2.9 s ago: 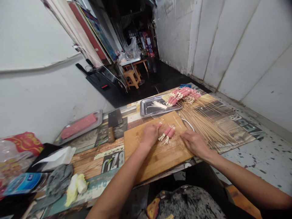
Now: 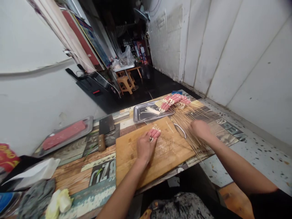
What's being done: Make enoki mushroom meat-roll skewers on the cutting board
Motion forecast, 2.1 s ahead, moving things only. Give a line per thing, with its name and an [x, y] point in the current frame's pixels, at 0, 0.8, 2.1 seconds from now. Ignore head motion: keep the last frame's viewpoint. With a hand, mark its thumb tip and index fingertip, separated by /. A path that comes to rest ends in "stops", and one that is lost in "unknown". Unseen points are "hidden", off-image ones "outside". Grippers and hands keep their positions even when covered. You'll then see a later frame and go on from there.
thin bamboo skewers: hidden [177, 130] [166, 142]
right hand: [189, 126]/[192, 128] [184, 137]/[181, 136] [174, 148]/[173, 149]

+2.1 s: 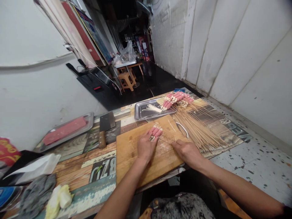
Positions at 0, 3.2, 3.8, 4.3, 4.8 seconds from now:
left hand: [157, 136]/[157, 130] [157, 135]/[158, 130] [155, 142]/[158, 131] [125, 161]/[124, 153] [112, 178]/[113, 169]

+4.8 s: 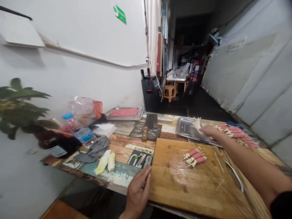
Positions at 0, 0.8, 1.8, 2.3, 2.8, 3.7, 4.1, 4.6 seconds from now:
bunch of white enoki mushrooms: [198, 125] [168, 148] [169, 152] [168, 155] [169, 155] [174, 160] [176, 157] [173, 157]
left hand: [148, 176]/[152, 169] [171, 162]/[168, 159] [173, 166]/[171, 167] [175, 170]/[169, 174] [174, 169]/[170, 172] [169, 167]/[167, 168] [179, 169]/[176, 167] [179, 169]/[176, 170]

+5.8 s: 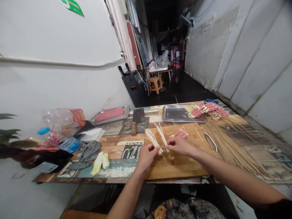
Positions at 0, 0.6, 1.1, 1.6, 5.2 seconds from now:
right hand: [167, 146]/[169, 150] [163, 148]/[164, 150] [161, 148]/[162, 152] [162, 156]/[162, 160] unknown

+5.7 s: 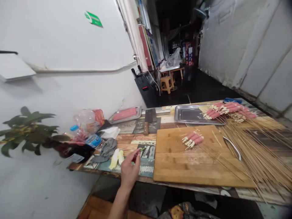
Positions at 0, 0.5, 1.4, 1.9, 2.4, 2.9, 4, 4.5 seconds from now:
pink enoki meat rolls: [194, 139] [194, 139] [194, 139] [196, 140] [193, 142] [191, 147] [191, 149] [191, 150]
thin bamboo skewers: [216, 160] [216, 160] [216, 160] [215, 162] [211, 166] [212, 171] [214, 173] [214, 174]
cleaver with wooden handle: [150, 117] [149, 118] [170, 106] [223, 114] [218, 132] [207, 141] [207, 144] [203, 143]
left hand: [141, 155]/[140, 150] [148, 129]/[144, 127] [170, 127]/[163, 114] [208, 144]/[203, 140] [196, 144]/[195, 143] [193, 156]/[200, 144] [191, 156]/[199, 144] [190, 156]/[197, 146]

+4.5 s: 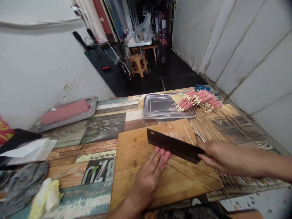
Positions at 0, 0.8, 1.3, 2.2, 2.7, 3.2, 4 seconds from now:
pink enoki meat rolls: [162, 153] [172, 153] [148, 161] [151, 168] [151, 167] [151, 167] [148, 163]
thin bamboo skewers: [185, 172] [197, 178] [172, 171] [127, 158] [127, 156] [127, 159] hidden
cleaver with wooden handle: [176, 147] [201, 141] [220, 136] [170, 169] [171, 169] [161, 163] [198, 154]
left hand: [160, 169]/[169, 156] [172, 169]/[176, 161] [150, 150]/[143, 155] [150, 180]/[153, 166] [150, 179]/[153, 167] [150, 179]/[154, 168] [129, 162]/[141, 151]
right hand: [199, 154]/[198, 156] [234, 164]/[240, 172] [250, 169]/[254, 177] [196, 193]/[199, 199] [197, 192]/[200, 197] [180, 176]/[180, 176] [214, 181]/[221, 188]

